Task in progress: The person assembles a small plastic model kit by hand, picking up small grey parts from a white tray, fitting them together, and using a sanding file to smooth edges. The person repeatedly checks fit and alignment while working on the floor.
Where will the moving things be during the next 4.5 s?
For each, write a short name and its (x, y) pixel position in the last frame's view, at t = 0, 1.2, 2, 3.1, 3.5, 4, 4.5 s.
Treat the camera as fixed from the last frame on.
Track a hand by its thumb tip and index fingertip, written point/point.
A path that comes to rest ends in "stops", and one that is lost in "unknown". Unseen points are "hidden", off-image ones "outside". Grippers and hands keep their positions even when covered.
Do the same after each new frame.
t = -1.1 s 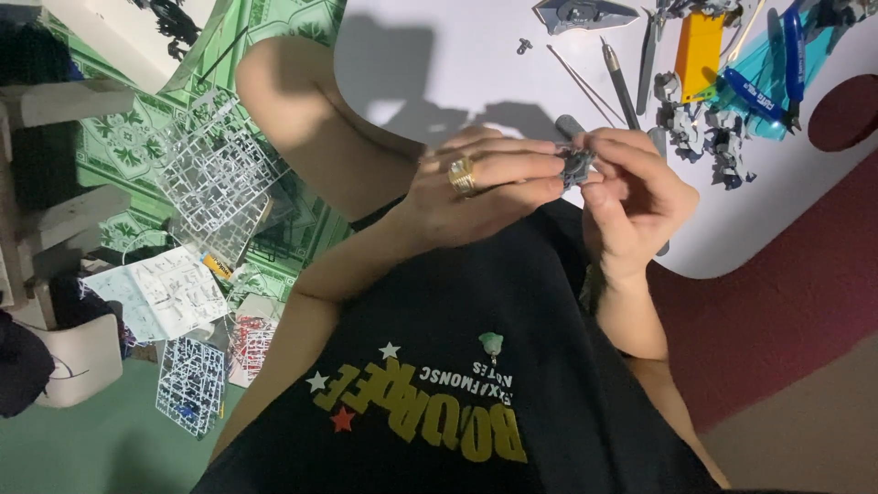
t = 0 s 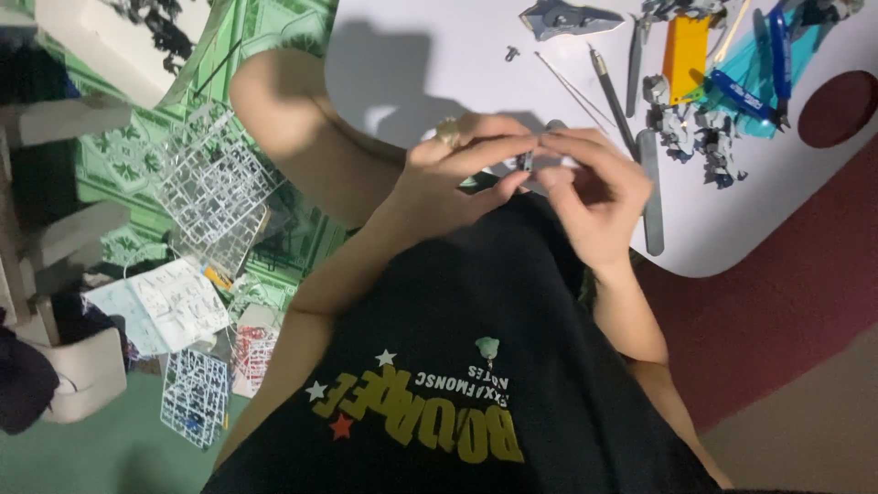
small grey plastic model part: (527, 161) (553, 159) (538, 183) (547, 145) (550, 128) (536, 111) (539, 108)
left hand: (527, 180)/(537, 141) (546, 183)/(564, 160) (530, 174)/(531, 168) (526, 162)/(525, 135) (523, 147)/(535, 131) (524, 133)/(531, 114) (511, 135)/(520, 117)
right hand: (544, 163)/(545, 142) (546, 179)/(552, 140) (544, 198)/(553, 155) (556, 151)/(546, 144) (547, 144)/(546, 133) (536, 117)/(541, 140) (533, 131)/(540, 131)

